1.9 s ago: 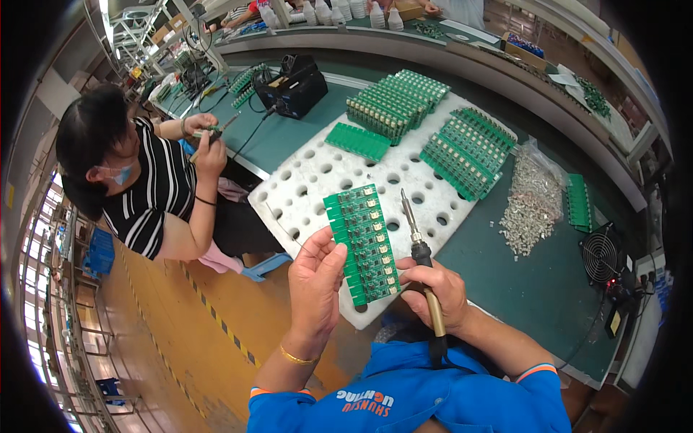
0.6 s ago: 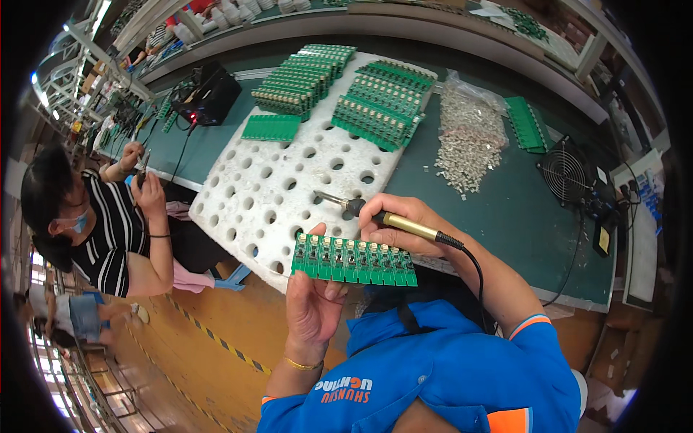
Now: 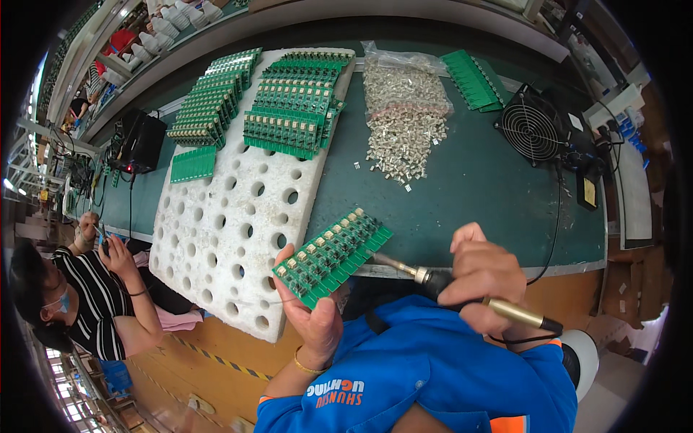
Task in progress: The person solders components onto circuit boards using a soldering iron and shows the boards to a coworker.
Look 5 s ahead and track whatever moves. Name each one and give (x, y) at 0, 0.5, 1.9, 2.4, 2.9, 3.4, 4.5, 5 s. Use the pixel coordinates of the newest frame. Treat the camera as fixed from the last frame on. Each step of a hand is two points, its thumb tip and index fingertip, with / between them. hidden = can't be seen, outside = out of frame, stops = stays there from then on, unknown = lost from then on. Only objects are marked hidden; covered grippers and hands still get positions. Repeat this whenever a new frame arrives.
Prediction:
soldering iron with gold handle: (460, 291) (439, 305) (419, 312) (419, 313) (420, 310) (429, 310) (426, 312) (418, 314)
thin solder wire: hidden hidden (264, 342) (269, 342) (261, 337) (263, 317) hidden hidden
left hand: (321, 294)/(288, 245) (339, 306)/(271, 262) (335, 314)/(262, 272) (338, 315)/(263, 274) (334, 314)/(265, 269) (323, 306)/(267, 257) (354, 311)/(276, 283) (355, 310)/(277, 283)
right hand: (452, 310)/(446, 293) (426, 309)/(421, 315) (410, 322)/(401, 326) (412, 322)/(403, 324) (412, 320)/(403, 322) (421, 318)/(412, 321) (417, 321)/(406, 326) (413, 326)/(403, 324)

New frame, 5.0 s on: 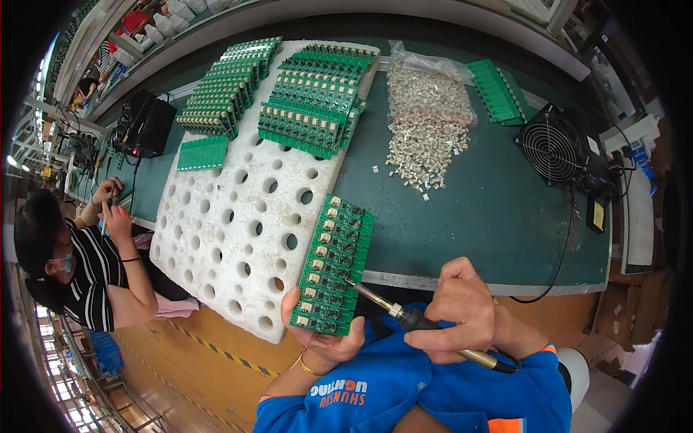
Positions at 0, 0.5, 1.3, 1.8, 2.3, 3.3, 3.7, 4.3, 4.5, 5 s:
green circuit board panel: (332, 265) (328, 261) (355, 257) (362, 256) (361, 252) (359, 251) stops
soldering iron with gold handle: (430, 328) (458, 327) (460, 303) (462, 300) (467, 305) (451, 300) (457, 306) (456, 307) (452, 311) (447, 314)
thin solder wire: hidden hidden (273, 296) (279, 289) (277, 289) (276, 291) (277, 289) (277, 295) (276, 297) (274, 312)
left hand: (365, 319)/(287, 288) (338, 308)/(273, 263) (319, 293)/(312, 242) (314, 290)/(323, 241) (327, 294)/(317, 237) (337, 302)/(302, 239) (332, 299)/(301, 238) (334, 301)/(301, 238) (343, 303)/(298, 241) (347, 308)/(296, 248)
right hand: (423, 340)/(415, 338) (451, 338)/(441, 340) (453, 310)/(444, 318) (453, 307)/(448, 314) (463, 318)/(456, 307) (439, 321)/(434, 299) (446, 324)/(443, 303) (444, 320)/(440, 308) (438, 319)/(435, 312) (433, 321)/(428, 315)

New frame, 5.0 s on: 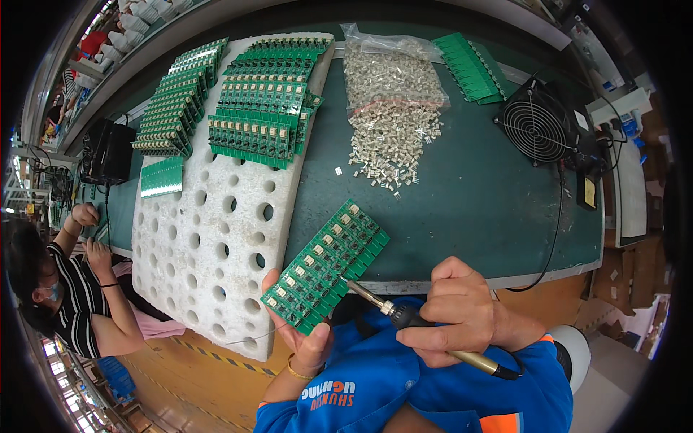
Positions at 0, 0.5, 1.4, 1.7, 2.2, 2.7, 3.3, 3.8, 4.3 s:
green circuit board panel: (325, 266) (322, 265) (330, 260) (330, 262) (330, 264) (331, 258) (339, 256) (347, 255) (350, 256)
soldering iron with gold handle: (428, 328) (438, 336) (445, 309) (443, 308) (443, 310) (470, 300) (486, 272) (495, 267) (495, 262)
thin solder wire: (251, 339) (249, 323) (249, 312) (249, 313) (248, 317) (252, 306) (261, 299) (268, 291) (271, 289)
left hand: (323, 328)/(265, 267) (312, 320)/(266, 260) (303, 316)/(276, 251) (306, 319)/(275, 253) (307, 320)/(269, 256) (297, 314)/(282, 249) (291, 301)/(297, 242) (296, 295)/(307, 240) (297, 290)/(313, 240)
right hand: (415, 334)/(406, 334) (429, 338)/(419, 341) (450, 343)/(429, 305) (455, 347)/(427, 303) (446, 346)/(424, 306) (512, 322)/(452, 297) (545, 261)/(477, 262) (550, 257)/(485, 255) (544, 250)/(487, 251)

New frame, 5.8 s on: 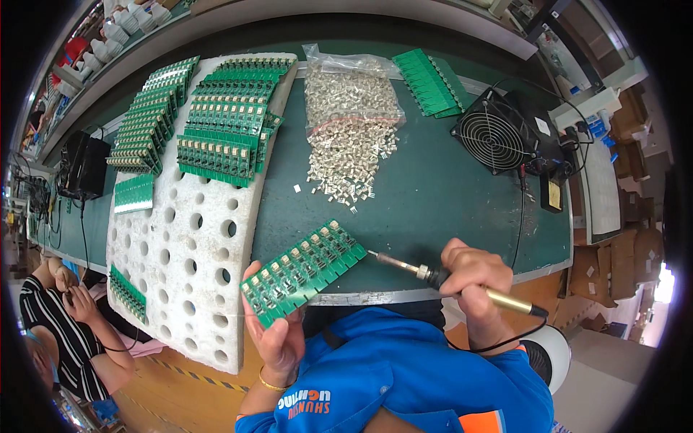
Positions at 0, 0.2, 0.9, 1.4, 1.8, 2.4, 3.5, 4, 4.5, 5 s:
green circuit board panel: (304, 273) (299, 277) (296, 280) (205, 335) (190, 353) (167, 352) (161, 338) (163, 336) (169, 338) (214, 352)
soldering iron with gold handle: (455, 285) (448, 304) (430, 312) (306, 350) (230, 385) (229, 393) (194, 356) (195, 357) (202, 359) (275, 382)
thin solder wire: (227, 315) (221, 329) (199, 379) (189, 405) (189, 406) (165, 390) (159, 378) (160, 375) (163, 378) (182, 388)
left hand: (281, 320)/(258, 262) (288, 331)/(243, 269) (294, 340)/(234, 283) (220, 388)/(176, 350) (200, 398)/(175, 360) (184, 387)/(159, 361) (173, 371)/(151, 344) (177, 370)/(153, 342) (184, 374)/(158, 345) (239, 396)/(187, 367)
right hand: (462, 283)/(449, 284) (439, 307)/(433, 307) (417, 312)/(407, 316) (310, 351)/(282, 365) (238, 388)/(220, 395) (237, 393)/(221, 401) (205, 363)/(186, 361) (203, 360)/(186, 361) (212, 365)/(195, 366) (287, 379)/(257, 389)

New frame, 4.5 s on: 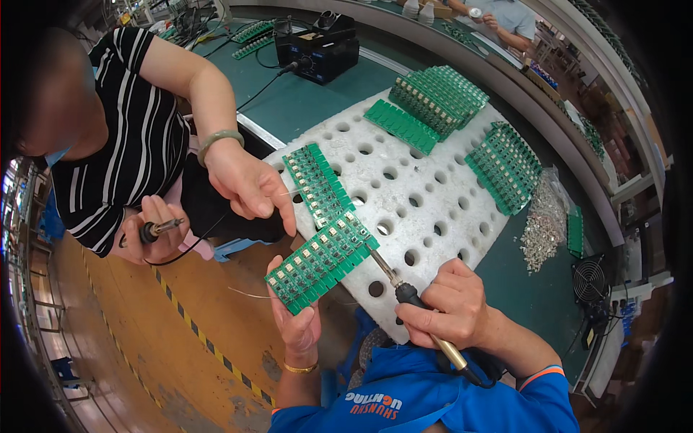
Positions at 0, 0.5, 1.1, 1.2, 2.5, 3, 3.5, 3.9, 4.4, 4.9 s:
green circuit board panel: (321, 262) (383, 310) (450, 317) (454, 317) (358, 192) (375, 156) (464, 96) (478, 93) (466, 97) (468, 108)
soldering iron with gold handle: (420, 309) (519, 340) (532, 358) (533, 357) (539, 342) (538, 345) (542, 350) stops
thin solder wire: (251, 294) (306, 326) (393, 363) (399, 361) hidden hidden (375, 75) (405, 65) (393, 67) (396, 69)
left hand: (310, 310)/(276, 256) (370, 368)/(331, 307) (447, 369)/(400, 310) (453, 368)/(404, 309) (315, 247)/(313, 193) (322, 199)/(333, 151) (390, 94)/(426, 81) (417, 78)/(454, 74) (407, 85)/(445, 80) unknown
right hand: (414, 320)/(408, 311) (511, 345)/(516, 339) (523, 359)/(531, 354) (523, 358)/(532, 353) (532, 343)/(539, 335) (531, 348)/(540, 337) (536, 352)/(545, 344) stops

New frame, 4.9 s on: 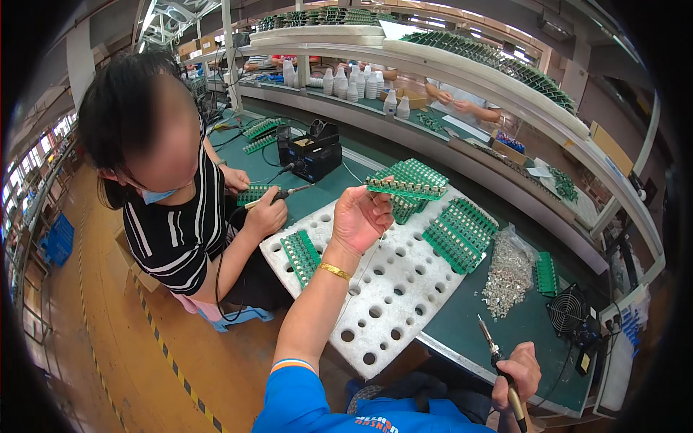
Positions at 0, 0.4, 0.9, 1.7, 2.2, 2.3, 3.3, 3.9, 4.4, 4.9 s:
green circuit board panel: (409, 195) (410, 202) (417, 208) (420, 211) (414, 210) (413, 209) (308, 221) (273, 211) (279, 218) (334, 292)
soldering iron with gold handle: (502, 373) (519, 332) (530, 241) (519, 219) (530, 232) (532, 234) (539, 276) (539, 286) (539, 289) (535, 302)
thin solder wire: (356, 174) (357, 176) (367, 176) (368, 176) (362, 174) (361, 175) (242, 263) (215, 250) (216, 260) (273, 329)
right hand: (498, 375)/(504, 365) (516, 334)/(519, 319) (525, 219)/(511, 226) (506, 193)/(497, 215) (525, 205)/(509, 225) (529, 208)/(512, 227) (557, 257)/(527, 264) (561, 271)/(531, 273) (560, 275)/(530, 278) (556, 288)/(530, 288)

